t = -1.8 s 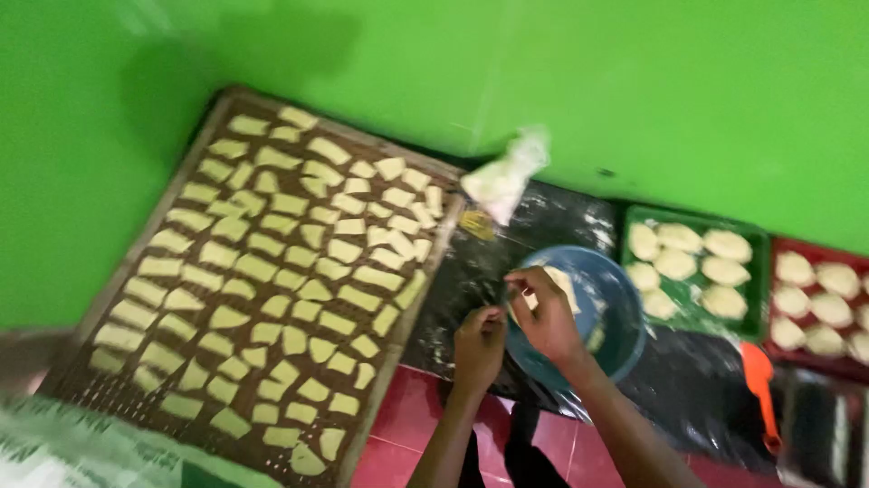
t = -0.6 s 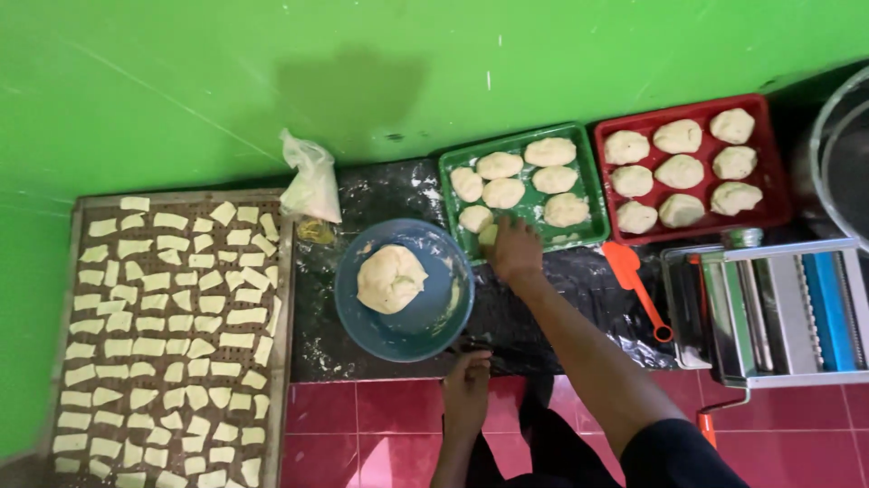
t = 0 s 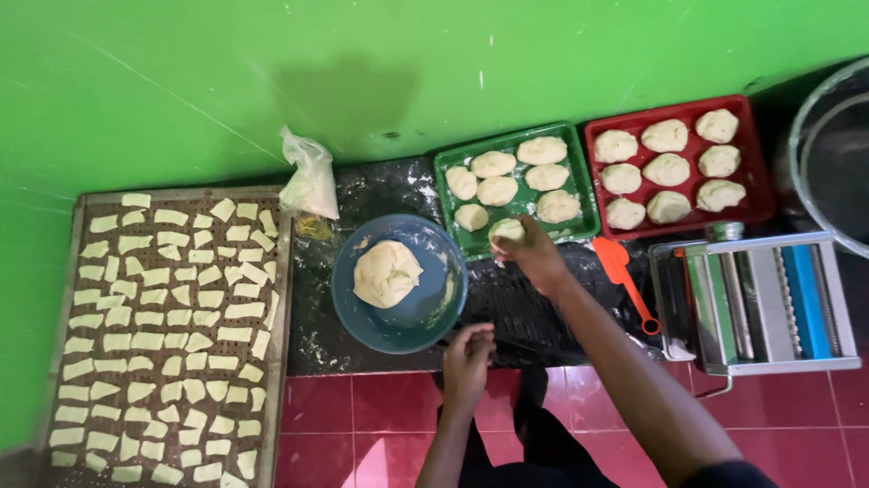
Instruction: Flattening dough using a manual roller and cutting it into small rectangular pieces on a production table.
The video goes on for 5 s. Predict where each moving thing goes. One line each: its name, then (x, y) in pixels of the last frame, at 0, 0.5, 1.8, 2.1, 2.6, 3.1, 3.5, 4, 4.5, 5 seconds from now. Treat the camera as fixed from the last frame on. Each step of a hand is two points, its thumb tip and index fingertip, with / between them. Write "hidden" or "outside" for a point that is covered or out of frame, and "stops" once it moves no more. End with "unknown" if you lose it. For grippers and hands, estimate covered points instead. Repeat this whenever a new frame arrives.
small dough piece: (506, 233) (551, 304) (570, 342) (565, 345) (680, 355) (739, 312) (726, 306) (711, 302) (730, 307) (725, 300)
pasta roller crank with orange grip: (706, 394) (706, 394) (706, 394) (706, 394) (706, 394) (706, 394) (706, 394) (706, 394) (674, 403) (663, 390)
left hand: (488, 338)/(491, 328) (529, 292)/(544, 295) (542, 308)/(554, 312) (546, 316)/(548, 321) (639, 317)/(639, 327) (688, 319)/(694, 299) (688, 315)/(683, 293) (697, 318)/(693, 286) (719, 331)/(734, 288) (712, 341)/(729, 284)
right hand: (496, 238)/(501, 223) (546, 299)/(551, 280) (588, 350)/(579, 322) (579, 376)/(583, 335) (682, 373)/(699, 343) (743, 314)/(760, 315) (726, 321)/(751, 313) (788, 348)/(800, 328) (656, 399)/(664, 394) (641, 389)/(650, 390)

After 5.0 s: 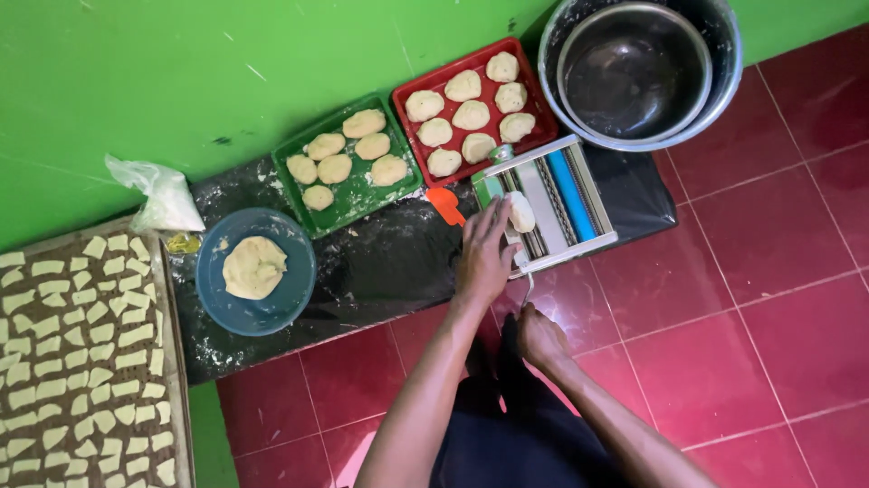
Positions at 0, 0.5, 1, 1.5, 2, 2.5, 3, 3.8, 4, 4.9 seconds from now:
pasta roller crank with orange grip: (527, 309) (491, 334) (536, 345) (605, 316) (553, 305) (500, 332) (523, 346) (594, 300) (568, 301) (495, 342)
left hand: (521, 250)/(508, 196) (520, 248)/(502, 200) (518, 249)/(502, 200) (518, 248)/(475, 209) (520, 247)/(483, 213) (519, 244)/(482, 209) stops
right hand: (514, 315)/(528, 315) (484, 330)/(491, 344) (527, 347)/(537, 339) (591, 315)/(609, 312) (548, 310)/(559, 309) (494, 333)/(502, 329) (515, 348)/(523, 335) (587, 299)/(601, 299) (564, 302)/(577, 295) (487, 344)/(497, 345)

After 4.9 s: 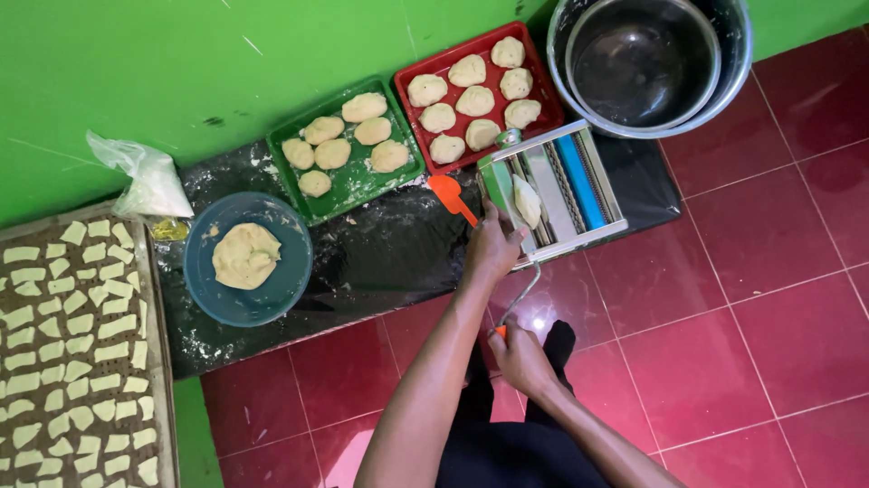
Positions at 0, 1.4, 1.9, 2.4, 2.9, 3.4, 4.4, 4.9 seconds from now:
pasta roller crank with orange grip: (502, 331) (549, 298) (498, 332) (583, 317) (607, 290) (547, 295) (605, 308) (571, 291)
right hand: (494, 333)/(503, 335) (540, 302)/(547, 300) (491, 334)/(495, 335) (573, 316)/(580, 306) (593, 289)/(607, 287) (533, 305)/(542, 304) (593, 305)/(599, 306) (564, 291)/(577, 287)

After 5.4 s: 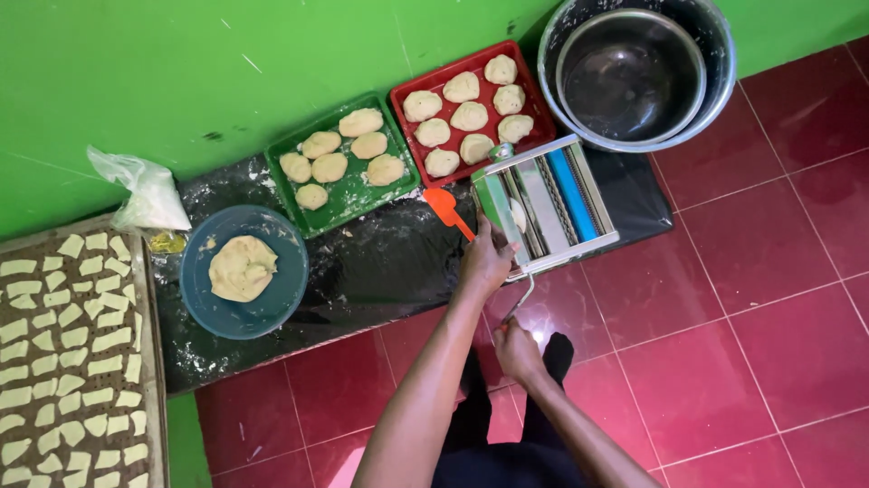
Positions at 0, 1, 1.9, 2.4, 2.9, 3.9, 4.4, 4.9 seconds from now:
small dough piece: (517, 216) (517, 216) hidden hidden hidden (490, 225) (434, 253) (418, 245)
pasta roller crank with orange grip: (505, 324) (604, 310) (485, 335) (592, 306) (606, 299) (615, 296) (626, 297) (626, 297)
left hand: (517, 245)/(474, 207) (518, 246)/(480, 208) (512, 251)/(477, 216) (478, 200)/(493, 207) (485, 225)/(484, 211) (475, 215)/(474, 212) (403, 252)/(400, 250) (401, 252)/(381, 237)
right hand: (500, 328)/(506, 326) (591, 307)/(601, 305) (480, 338)/(486, 346) (580, 304)/(585, 303) (591, 295)/(597, 310) (599, 295)/(599, 308) (606, 285)/(635, 269) (453, 252)/(456, 238)

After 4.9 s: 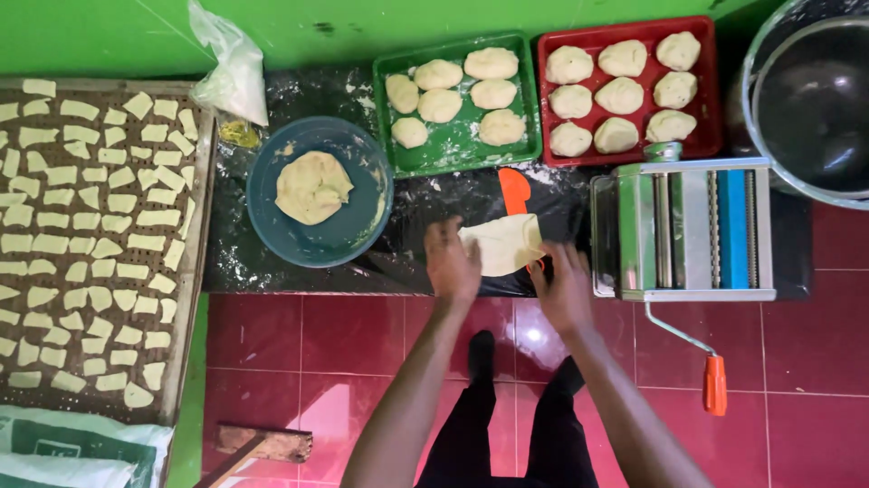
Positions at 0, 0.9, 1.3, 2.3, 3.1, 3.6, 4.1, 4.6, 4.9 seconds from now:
small dough piece: (501, 244) (493, 235) (506, 235) (478, 236) (475, 239) (482, 245) (482, 247) (491, 248) (515, 251)
orange plastic spatula: (516, 199) (516, 199) (516, 199) (516, 199) (516, 199) (516, 199) (505, 214) (509, 232) (509, 232)
left hand: (474, 242)/(459, 219) (498, 265)/(495, 242) (496, 267)/(492, 243) (460, 240)/(459, 234) (480, 285)/(470, 244) (477, 254)/(459, 243) (470, 247)/(447, 245) (473, 253)/(471, 243) (504, 249)/(499, 234)
right hand: (535, 263)/(544, 249) (529, 238)/(532, 230) (565, 224)/(565, 225) (463, 274)/(465, 255) (495, 285)/(490, 243) (506, 266)/(510, 242) (511, 265)/(517, 248) (545, 316)/(546, 296) (674, 378)/(685, 359)

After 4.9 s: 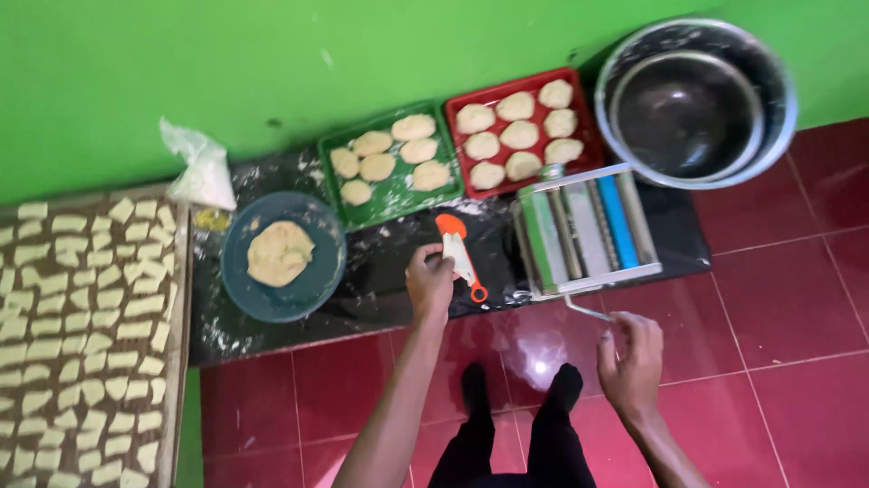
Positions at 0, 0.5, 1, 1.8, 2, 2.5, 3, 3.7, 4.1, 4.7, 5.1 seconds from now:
small dough piece: (458, 258) (553, 233) (554, 236) (554, 238) (556, 240) (552, 237) stops
pasta roller crank with orange grip: (614, 320) (617, 334) (586, 332) (519, 361) (549, 366) (629, 345) (609, 323) (546, 329) (513, 349) (570, 358) (628, 337)
left hand: (450, 259)/(444, 248) (547, 230)/(539, 216) (552, 234)/(542, 219) (552, 244)/(542, 221) (554, 245)/(545, 222) (548, 241)/(539, 220) (547, 235)/(533, 217) (545, 252)/(537, 219) (548, 252)/(537, 215) (554, 268)/(529, 218) (555, 270)/(531, 221)
right hand: (605, 333)/(608, 314) (609, 333)/(620, 333) (581, 333)/(592, 329) (509, 361)/(518, 365) (538, 364)/(545, 362) (615, 347)/(624, 340) (601, 325)/(615, 319) (539, 336)/(545, 335) (506, 350)/(514, 347) (559, 359)/(567, 363) (617, 339)/(626, 332)

